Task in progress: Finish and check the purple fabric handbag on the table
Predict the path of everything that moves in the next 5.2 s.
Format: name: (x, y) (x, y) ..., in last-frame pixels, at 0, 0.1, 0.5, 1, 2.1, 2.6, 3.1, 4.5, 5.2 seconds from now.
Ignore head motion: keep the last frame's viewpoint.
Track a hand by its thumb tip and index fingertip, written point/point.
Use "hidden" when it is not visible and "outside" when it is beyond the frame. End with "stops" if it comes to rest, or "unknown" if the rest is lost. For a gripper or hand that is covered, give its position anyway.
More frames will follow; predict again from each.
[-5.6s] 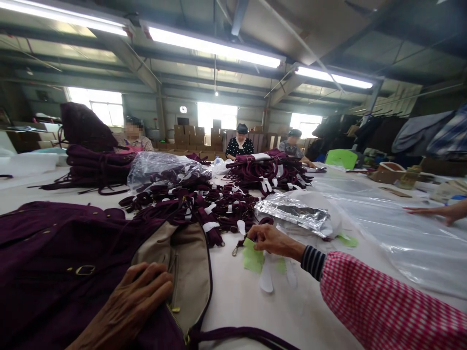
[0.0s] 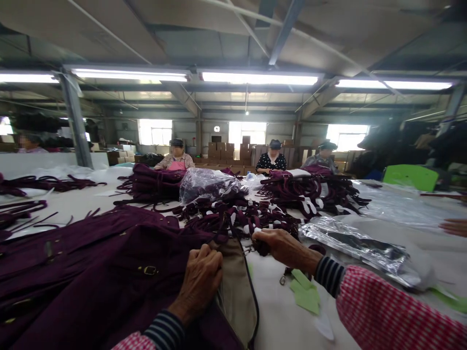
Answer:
purple fabric handbag: (161, 290) (159, 292) (155, 303) (152, 314) (149, 324) (149, 325) (150, 323) (148, 329) (149, 327)
coiled purple strap with white band: (260, 242) (262, 245) (250, 244) (248, 276) (249, 265) (252, 280) (250, 278) (259, 284) (261, 283)
right hand: (268, 246)/(255, 245) (265, 250)/(258, 250) (246, 258)/(249, 255) (269, 290)/(261, 283) (241, 287)/(239, 294) (263, 299)/(264, 303) (261, 297)/(260, 296) (283, 300)/(277, 306) (281, 291)/(274, 301)

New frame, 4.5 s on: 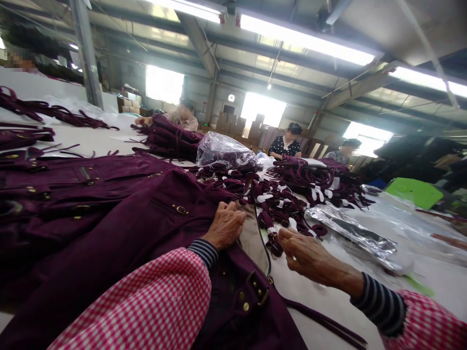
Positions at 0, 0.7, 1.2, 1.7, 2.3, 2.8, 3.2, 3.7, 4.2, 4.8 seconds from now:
coiled purple strap with white band: (274, 240) (274, 241) (274, 241) (274, 241) (274, 240) (273, 239) (273, 238) (269, 233) (266, 233) (254, 241)
right hand: (293, 255)/(288, 258) (291, 249)/(282, 255) (291, 250)/(283, 255) (294, 253)/(290, 260) (296, 258)/(290, 260) (287, 249)/(281, 254) (288, 248)/(279, 252) (275, 240)/(271, 244) (271, 237)/(265, 239) (255, 233)/(254, 236)

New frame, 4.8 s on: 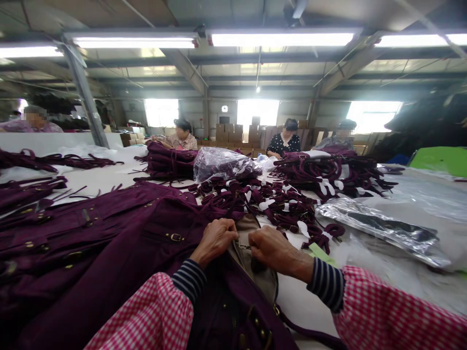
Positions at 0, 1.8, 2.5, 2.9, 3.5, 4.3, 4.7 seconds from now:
purple fabric handbag: (181, 272) hidden hidden (170, 260) (179, 262) stops

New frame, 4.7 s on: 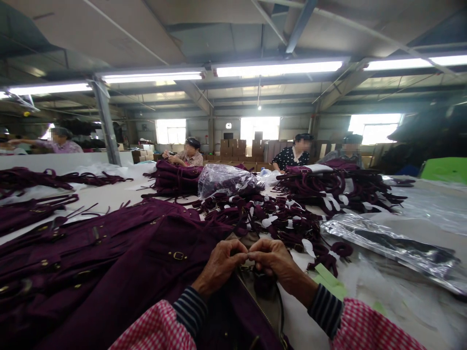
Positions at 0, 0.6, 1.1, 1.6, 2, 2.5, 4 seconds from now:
purple fabric handbag: (181, 285) (182, 280) (191, 283) (196, 287) (203, 290) (198, 277) (198, 268)
coiled purple strap with white band: (264, 282) (267, 282) (281, 274) (281, 274) (281, 274) hidden hidden
left hand: (249, 254)/(248, 258) (248, 253)/(247, 259) (238, 262)/(254, 263) (239, 293)/(246, 305) (259, 278)/(253, 287) (249, 285)/(263, 257) (247, 210)/(242, 220)
right hand: (249, 253)/(252, 256) (249, 252)/(253, 256) (275, 256)/(265, 252) (283, 265)/(278, 265) (249, 248)/(251, 243) (251, 257)/(252, 258) (269, 230)/(264, 231)

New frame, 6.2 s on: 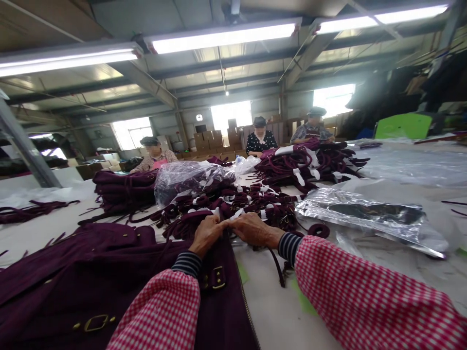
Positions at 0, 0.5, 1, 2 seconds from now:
purple fabric handbag: (146, 301) (144, 304) (149, 303) (153, 334)
right hand: (234, 229)/(228, 229) (238, 238)/(237, 242) (235, 234)/(235, 235) (266, 321)/(277, 327)

